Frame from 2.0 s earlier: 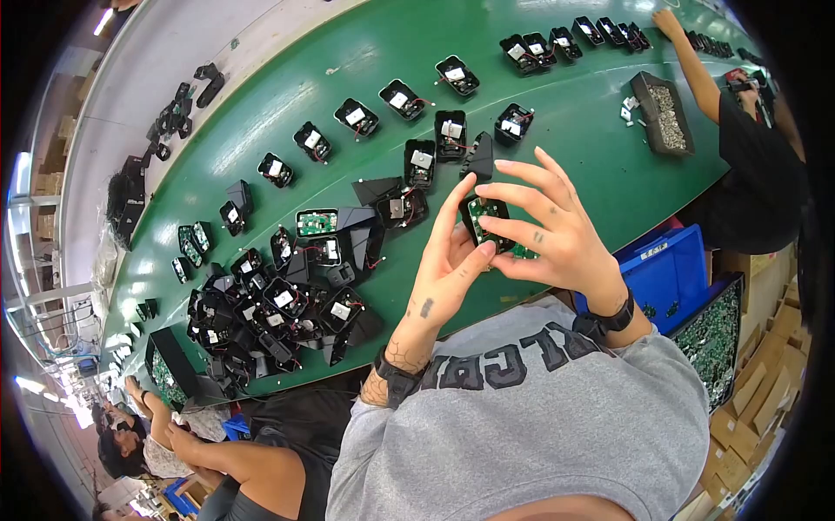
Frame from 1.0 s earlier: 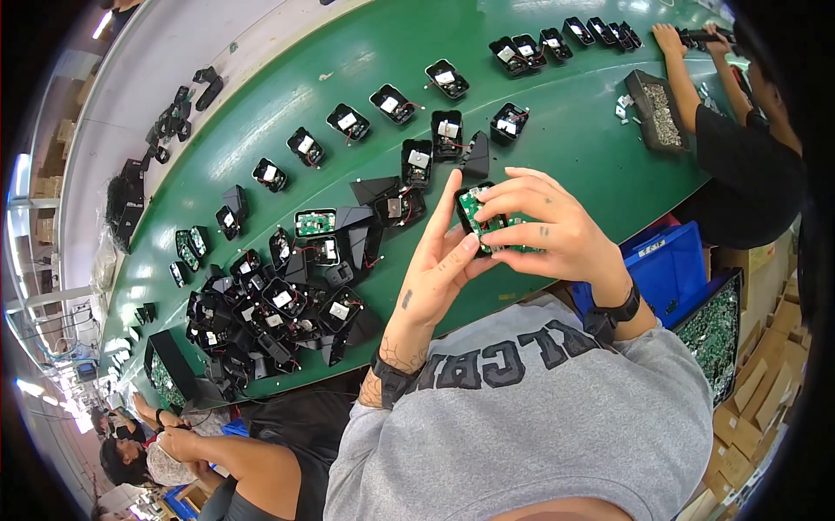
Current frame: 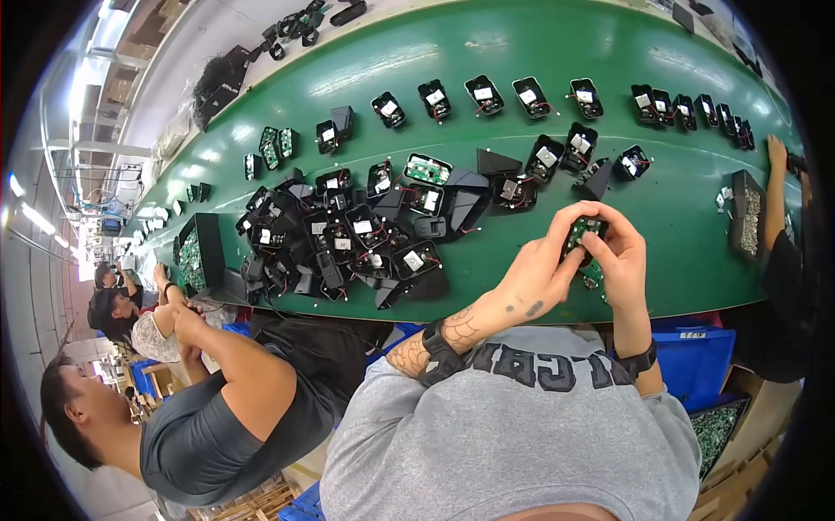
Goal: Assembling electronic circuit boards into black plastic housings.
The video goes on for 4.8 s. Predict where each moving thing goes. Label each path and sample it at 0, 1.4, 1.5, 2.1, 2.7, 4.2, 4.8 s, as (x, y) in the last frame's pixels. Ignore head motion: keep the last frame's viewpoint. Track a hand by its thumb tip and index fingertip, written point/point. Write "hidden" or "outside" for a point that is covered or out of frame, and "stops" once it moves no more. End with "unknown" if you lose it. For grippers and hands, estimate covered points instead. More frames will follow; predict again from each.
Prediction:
black plastic housing: (583, 240) hidden hidden (347, 131) stops
green circuit board: (583, 236) hidden hidden (351, 128) stops
black plastic housing: (327, 137) (304, 126) (315, 115) (562, 246) (563, 247) (568, 247) (559, 234)
green circuit board: hidden hidden hidden (620, 232) (634, 220) (585, 252) (577, 233)
left hand: (576, 257)/(585, 211) (308, 126)/(304, 123) (300, 118)/(303, 114) (553, 242)/(564, 214) (559, 250)/(559, 212) (580, 244)/(580, 214) (573, 235)/(573, 207)
right hand: (584, 237)/(585, 205) (592, 259)/(591, 233) (599, 254)/(598, 230) (630, 247)/(632, 230) (627, 233)/(640, 216) (591, 277)/(586, 255) (592, 248)/(597, 237)

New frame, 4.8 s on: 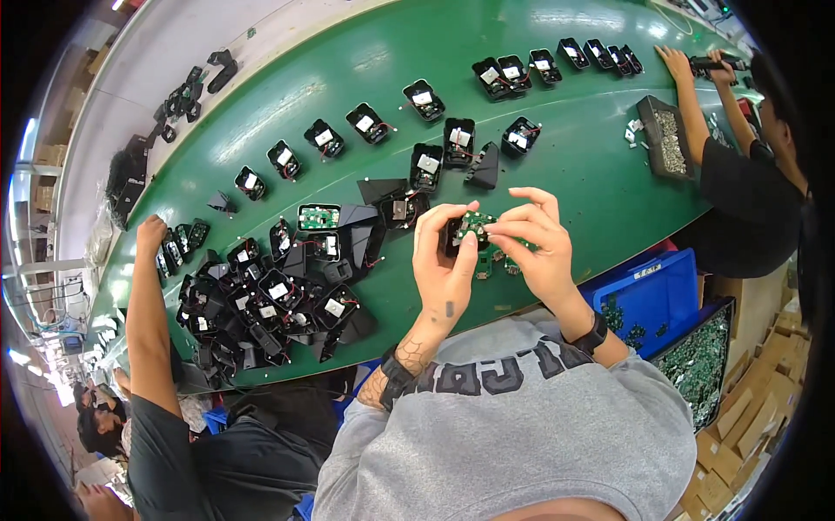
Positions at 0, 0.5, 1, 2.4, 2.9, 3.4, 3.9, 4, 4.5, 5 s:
black plastic housing: (461, 236) (459, 241) (459, 246) (472, 245) (485, 249) (487, 236) (217, 209) (227, 207) (222, 212) (213, 222)
green circuit board: (475, 231) (480, 238) (484, 240) (475, 245) (485, 248) (486, 237) (219, 206) (228, 203) (223, 209) (213, 220)
black plastic housing: (249, 184) (249, 184) (249, 184) (249, 184) (249, 184) (249, 184) (249, 184) (249, 184) (233, 195) (445, 232)
green circuit board: hidden hidden hidden hidden hidden hidden hidden hidden (519, 230) (503, 223)
left hand: (471, 234)/(462, 206) (480, 243)/(480, 221) (484, 247)/(487, 226) (468, 246)/(468, 193) (495, 262)/(470, 195) (485, 255)/(486, 210) (223, 209)/(211, 201) (226, 211)/(215, 205) (236, 195)/(225, 179) (436, 232)/(427, 192)
right hand: (496, 239)/(496, 227) (490, 245)/(496, 239) (491, 245)/(490, 237) (485, 275)/(480, 243) (488, 257)/(482, 210) (491, 238)/(483, 198) (519, 278)/(516, 238) (514, 272)/(514, 232) (527, 251)/(517, 209) (521, 254)/(511, 190)

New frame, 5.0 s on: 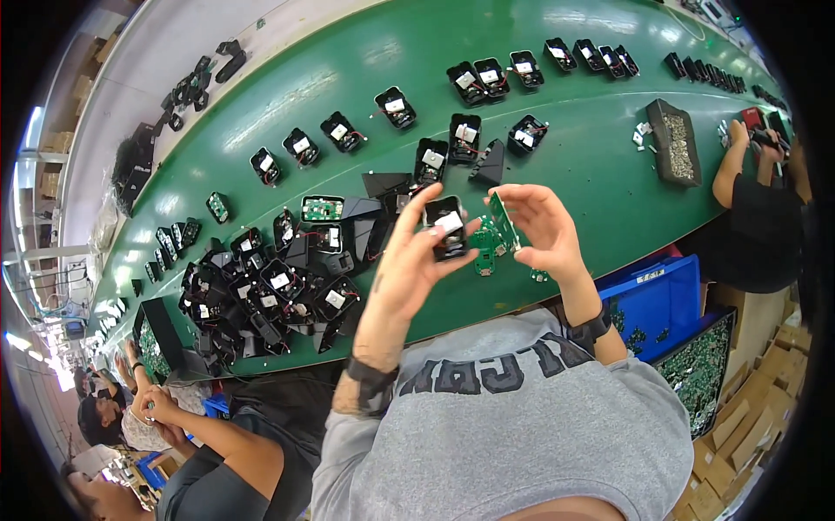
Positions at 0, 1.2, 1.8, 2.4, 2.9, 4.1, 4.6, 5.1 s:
black plastic housing: (445, 228) (465, 236) (463, 229) (458, 224) (484, 227) (467, 236) (469, 223) (484, 237)
green circuit board: (504, 221) (472, 239) (474, 229) (471, 221) (486, 220) (488, 219) (485, 219) (510, 239)
left hand: (436, 227)/(429, 187) (471, 245)/(463, 197) (482, 238)/(466, 196) (472, 231)/(448, 196) (459, 229)/(442, 189) (484, 235)/(478, 216) (475, 232)/(449, 197) (478, 254)/(480, 205)
right hand: (520, 253)/(513, 189) (492, 271)/(476, 239) (489, 247)/(485, 241) (490, 238)/(496, 233) (482, 234)/(485, 225) (490, 232)/(493, 235) (486, 243)/(496, 220) (504, 267)/(506, 236)

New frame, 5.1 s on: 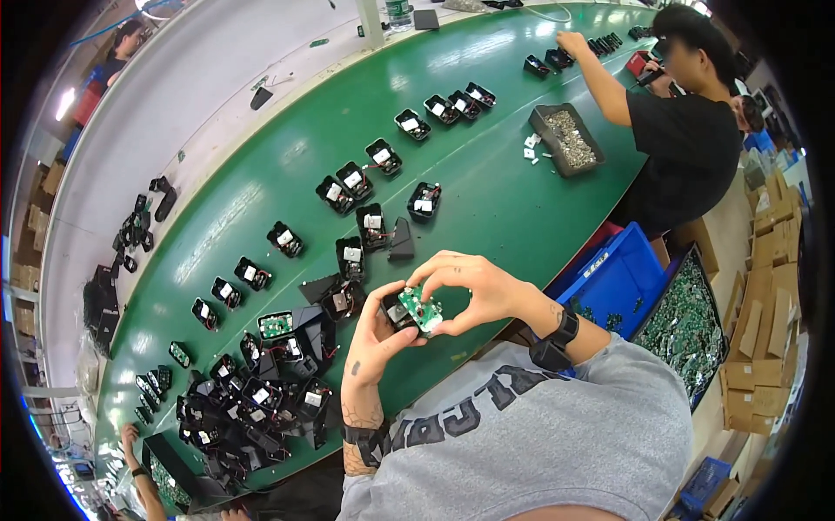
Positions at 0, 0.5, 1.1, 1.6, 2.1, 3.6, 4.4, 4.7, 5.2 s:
black plastic housing: (403, 313) (383, 307) (391, 307) (383, 320) (172, 319) (196, 335) stops
green circuit board: (420, 309) (382, 305) (389, 305) (384, 318) (171, 317) (195, 334) stops
black plastic housing: (205, 314) (205, 314) (205, 314) (205, 314) (205, 314) (393, 296) (395, 300) (395, 302) (403, 303)
green circuit board: hidden hidden (469, 318) (469, 318) (469, 318) (454, 283) (448, 292) stops
left hand: (415, 324)/(402, 282) (409, 299)/(390, 255) (429, 297)/(404, 255) (422, 299)/(415, 267) (174, 322)/(168, 312) (418, 317)/(371, 267) (426, 321)/(388, 279) (421, 322)/(389, 281) (428, 322)/(402, 277)
right hand: (440, 327)/(430, 302) (432, 309)/(412, 290) (427, 292)/(411, 262) (422, 290)/(405, 261) (501, 316)/(484, 284) (480, 292)/(449, 248) (474, 298)/(438, 260) (477, 295)/(441, 255) (464, 295)/(440, 269)

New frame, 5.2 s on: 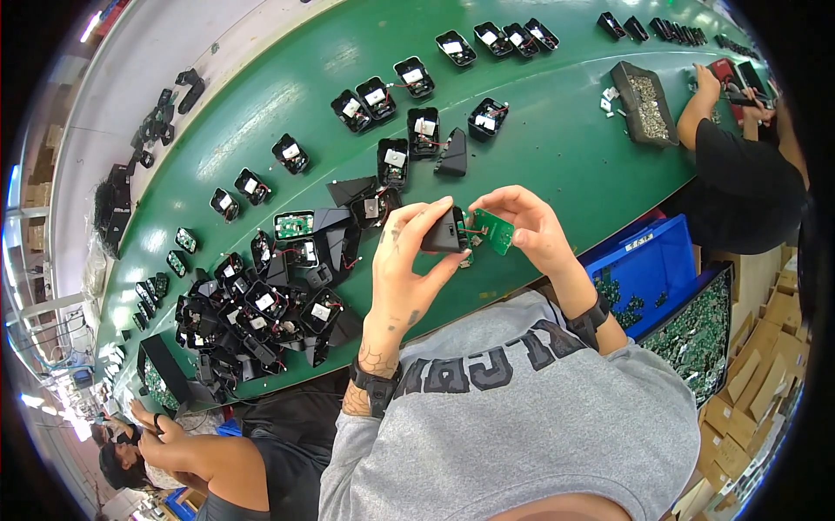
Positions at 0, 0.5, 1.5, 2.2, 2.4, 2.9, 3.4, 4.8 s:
black plastic housing: (442, 231) (472, 234) (450, 231) (450, 225) (449, 224) (442, 233) (443, 233) (446, 253)
green circuit board: (492, 232) (472, 232) (456, 226) (455, 220) (452, 218) (452, 223) (463, 236) (465, 241)
left hand: (461, 256)/(444, 199) (463, 241)/(458, 200) (449, 225)/(449, 199) (457, 222)/(445, 196) (454, 222)/(440, 197) (455, 231)/(433, 205) (466, 241)/(466, 214) (449, 258)/(442, 218)
right hand: (510, 236)/(486, 199) (477, 242)/(485, 209) (486, 264)/(475, 262) (474, 246)/(470, 234) (475, 239)/(470, 230) (471, 234)/(477, 222) (485, 237)/(489, 223) (484, 269)/(471, 225)

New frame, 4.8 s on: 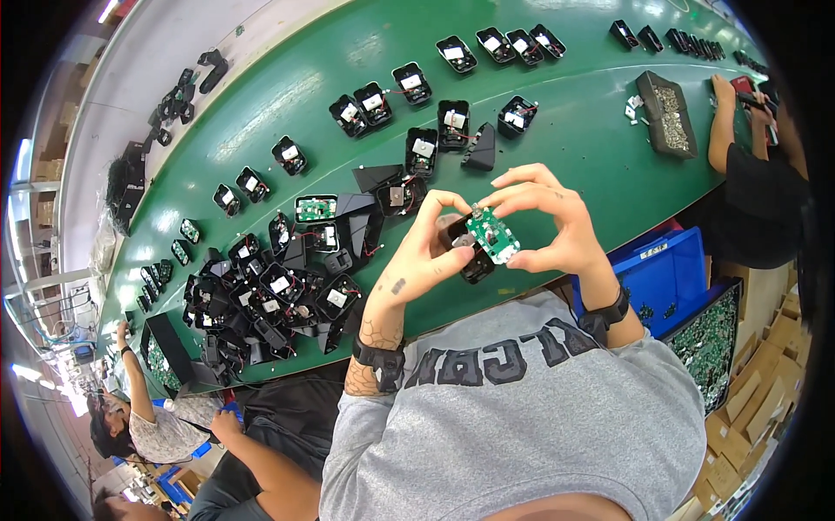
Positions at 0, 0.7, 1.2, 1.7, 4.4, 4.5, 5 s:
black plastic housing: (467, 247) (465, 226) (464, 212) (486, 211) (206, 226) stops
green circuit board: (492, 236) (485, 232) (490, 222) (487, 209) (205, 223) stops
black plastic housing: (227, 199) (227, 199) (227, 199) (227, 199) (169, 194) (208, 203) (450, 217)
green circuit board: hidden hidden hidden hidden (499, 221) (504, 214) (525, 185)
left hand: (472, 252)/(467, 211) (473, 229)/(469, 191) (474, 214)/(458, 184) (483, 215)/(474, 169) (181, 196)/(183, 186) (205, 204)/(210, 186) (452, 231)/(435, 195)
right hand: (507, 265)/(498, 220) (499, 264)/(495, 228) (489, 253)/(504, 209) (504, 240)/(498, 207) (516, 243)/(508, 205) (500, 253)/(489, 212) (550, 190)/(558, 185)

